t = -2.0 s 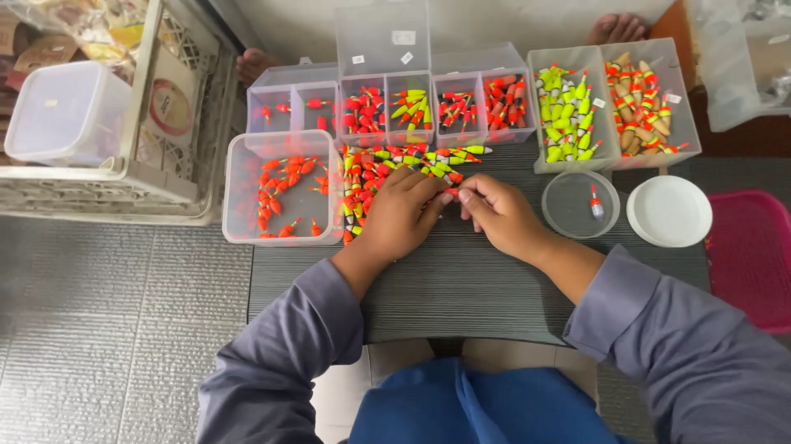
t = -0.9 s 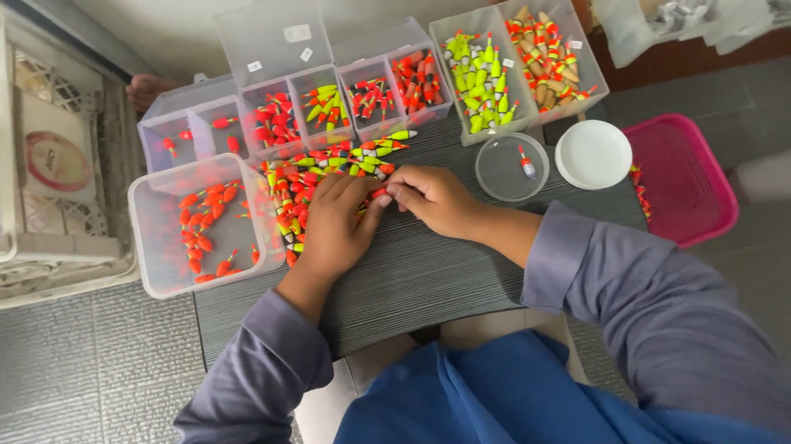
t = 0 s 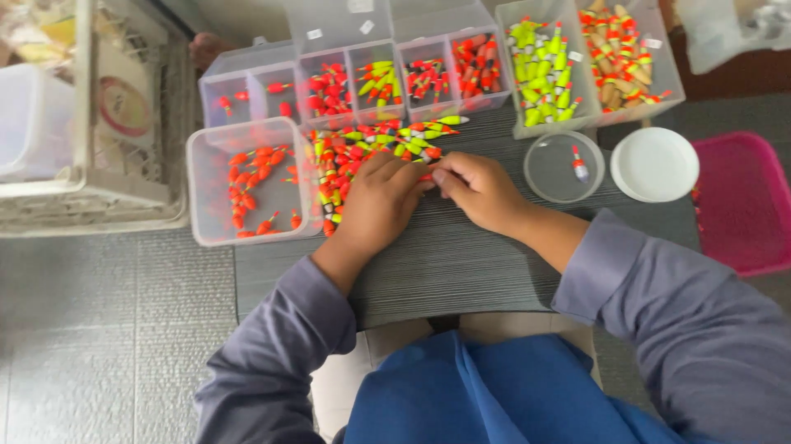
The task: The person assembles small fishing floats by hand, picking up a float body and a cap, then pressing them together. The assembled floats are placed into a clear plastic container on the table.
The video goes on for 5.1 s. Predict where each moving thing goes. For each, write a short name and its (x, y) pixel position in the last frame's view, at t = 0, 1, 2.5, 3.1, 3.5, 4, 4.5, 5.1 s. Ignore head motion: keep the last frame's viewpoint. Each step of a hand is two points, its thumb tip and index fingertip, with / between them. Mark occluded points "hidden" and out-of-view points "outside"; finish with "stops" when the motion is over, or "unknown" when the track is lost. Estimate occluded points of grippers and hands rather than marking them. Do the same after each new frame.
left hand: (431, 182)/(428, 170) (392, 237)/(397, 213) (389, 147)/(391, 143) (386, 144)/(386, 140) (410, 165)/(414, 162) (413, 166)/(420, 162) (411, 158)/(413, 156) (410, 155)/(410, 155)
right hand: (437, 171)/(434, 176) (419, 204)/(416, 188) (425, 225)/(439, 209) (433, 182)/(433, 193) (438, 170)/(441, 161) (441, 164)/(445, 165) (444, 159)/(446, 156) (442, 157)/(445, 154)

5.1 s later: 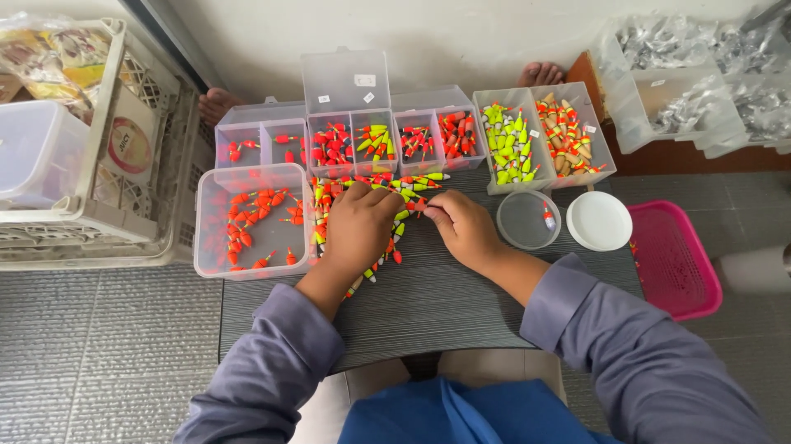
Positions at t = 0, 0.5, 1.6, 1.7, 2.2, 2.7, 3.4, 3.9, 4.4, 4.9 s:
long red and black float: (418, 207) (419, 205) (425, 199) (448, 166) hidden hidden hidden hidden hidden hidden
left hand: (400, 205)/(400, 205) (402, 206)/(399, 207) (406, 202)/(403, 197) (396, 198)/(398, 180) (383, 195)/(388, 185) (407, 212)/(406, 201) stops
right hand: (428, 208)/(430, 205) (422, 210)/(428, 203) (431, 201)/(438, 195) (453, 174)/(459, 163) (429, 203)/(428, 190) (422, 214)/(420, 204) (416, 216)/(421, 201) (419, 214)/(421, 196) (416, 214)/(420, 198) (420, 210)/(424, 209)

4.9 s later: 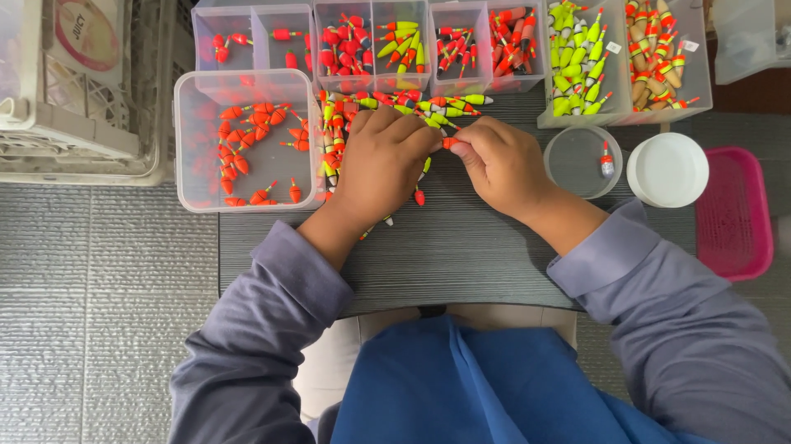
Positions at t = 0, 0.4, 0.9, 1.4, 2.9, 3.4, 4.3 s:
oval red fishing float: (419, 196) (419, 196) (419, 196) hidden (442, 152) stops
left hand: (433, 141)/(437, 137) (429, 142)/(435, 145) (290, 133)/(274, 105) (422, 158)/(422, 151) (427, 151)/(430, 150) (430, 154)/(432, 150) (428, 158)/(432, 153)
right hand: (455, 143)/(459, 142) (457, 143)/(460, 149) (424, 211)/(417, 185) (433, 175)/(433, 172) (448, 149)/(445, 145) (446, 155)/(448, 148) (440, 165)/(446, 143)

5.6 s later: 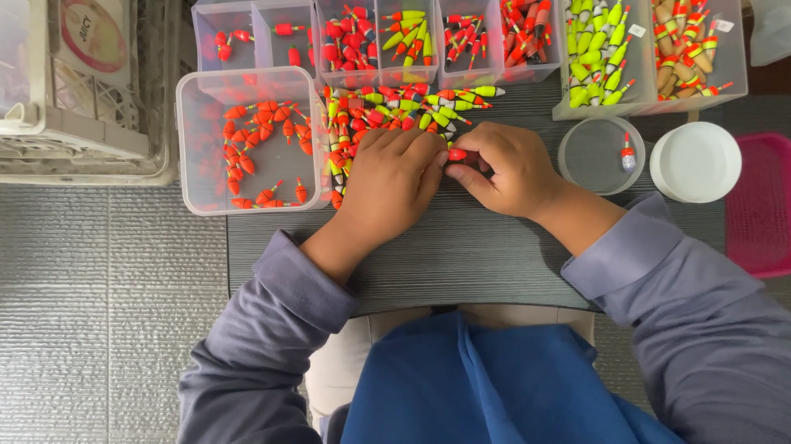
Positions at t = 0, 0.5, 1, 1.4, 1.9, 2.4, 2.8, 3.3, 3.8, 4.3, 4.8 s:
yellow fishing float with white tip: hidden hidden hidden hidden (446, 149) (445, 151) (453, 153) (453, 157) stops
left hand: (442, 157)/(441, 151) (372, 130)/(373, 125) (218, 47)/(206, 58) (439, 141)/(438, 106) (447, 153)/(444, 141) (448, 155)/(439, 145) (451, 160)/(446, 149) (454, 164)/(446, 151) (457, 170)/(453, 152) (454, 163)/(449, 155) (453, 165)/(447, 158)
right hand: (449, 166)/(455, 148) (472, 130)/(469, 115) (467, 129)/(473, 126) (463, 138)/(468, 128) (457, 151)/(456, 151) (457, 154)/(459, 154) (470, 147)/(472, 157) (469, 149)/(475, 161) (472, 151)/(475, 161) stops

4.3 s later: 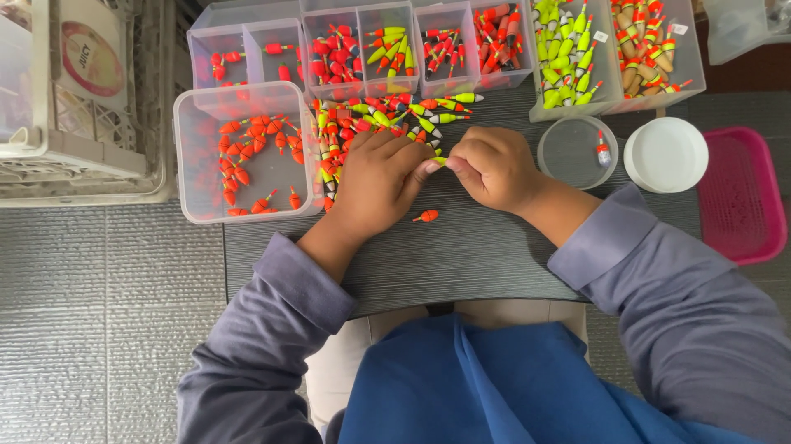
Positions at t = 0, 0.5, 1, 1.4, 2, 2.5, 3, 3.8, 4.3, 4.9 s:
left hand: (437, 164)/(432, 157) (436, 165)/(430, 159) (424, 152)/(425, 141) (420, 147)/(422, 136) (427, 154)/(425, 139) (436, 161)/(428, 145) stops
right hand: (450, 155)/(458, 166) (450, 157)/(455, 164) (602, 24)/(611, 20) (461, 130)/(458, 118) (446, 146)/(451, 142) (444, 144)/(448, 165) (448, 135)/(450, 160) stops

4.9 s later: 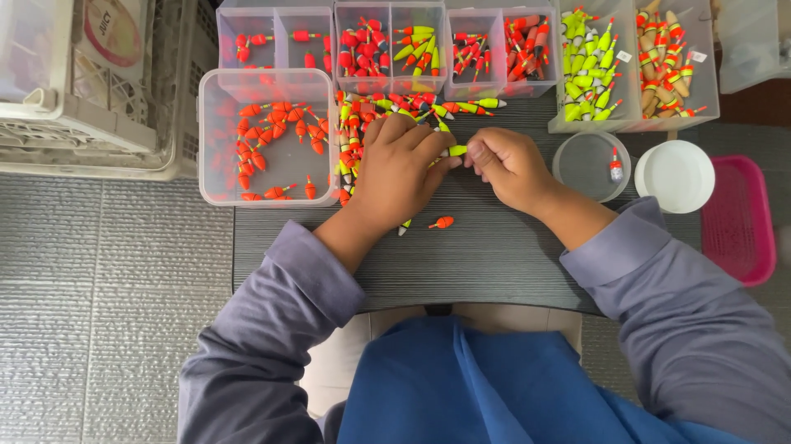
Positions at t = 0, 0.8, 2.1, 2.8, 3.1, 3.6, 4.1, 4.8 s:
left hand: (458, 157)/(450, 143) (459, 156)/(452, 144) (444, 147)/(437, 139) stops
right hand: (474, 136)/(469, 163) (473, 140)/(472, 164) (467, 150)/(464, 138) (467, 147)/(469, 130) (465, 143)/(469, 136) (467, 143)/(469, 135) (466, 145)/(469, 138) (470, 141)/(468, 143)

